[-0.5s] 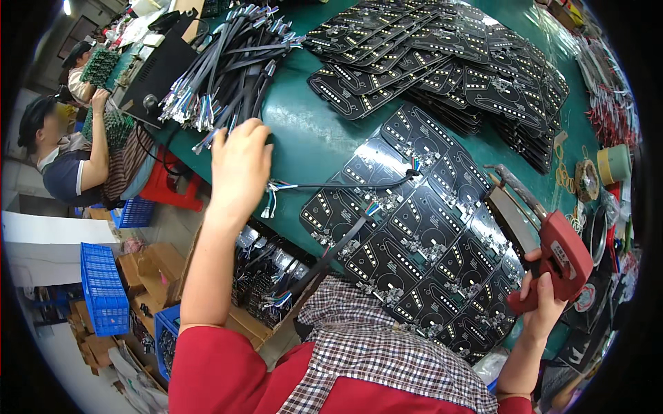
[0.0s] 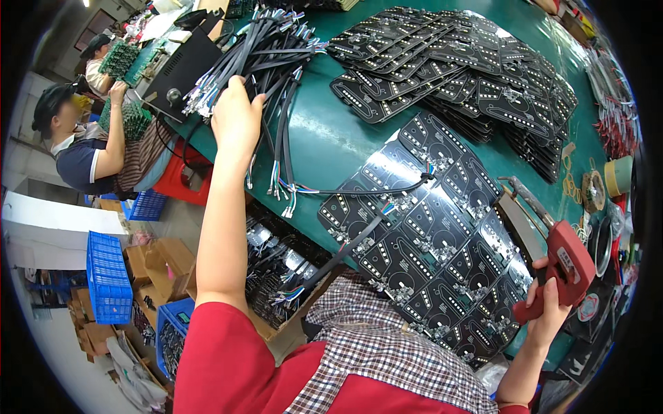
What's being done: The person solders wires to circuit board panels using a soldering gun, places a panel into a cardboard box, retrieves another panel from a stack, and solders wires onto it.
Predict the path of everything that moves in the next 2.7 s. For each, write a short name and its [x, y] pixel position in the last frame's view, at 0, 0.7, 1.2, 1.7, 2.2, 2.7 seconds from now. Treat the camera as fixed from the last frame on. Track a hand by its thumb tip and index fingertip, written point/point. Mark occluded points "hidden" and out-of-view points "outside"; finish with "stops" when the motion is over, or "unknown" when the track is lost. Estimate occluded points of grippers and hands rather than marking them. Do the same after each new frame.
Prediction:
red soldering gun: [561, 250] [564, 280] [490, 341] [493, 344] [483, 342] [475, 344]
left hand: [259, 97]/[242, 84] [363, 214]/[386, 193] [374, 296]/[384, 288] [377, 300]/[389, 286] [377, 304]/[395, 284] [373, 309]/[393, 287]
right hand: [552, 278]/[563, 249] [554, 319]/[562, 279] [471, 375]/[479, 331] [467, 378]/[479, 334] [458, 377]/[470, 332] [442, 372]/[461, 337]

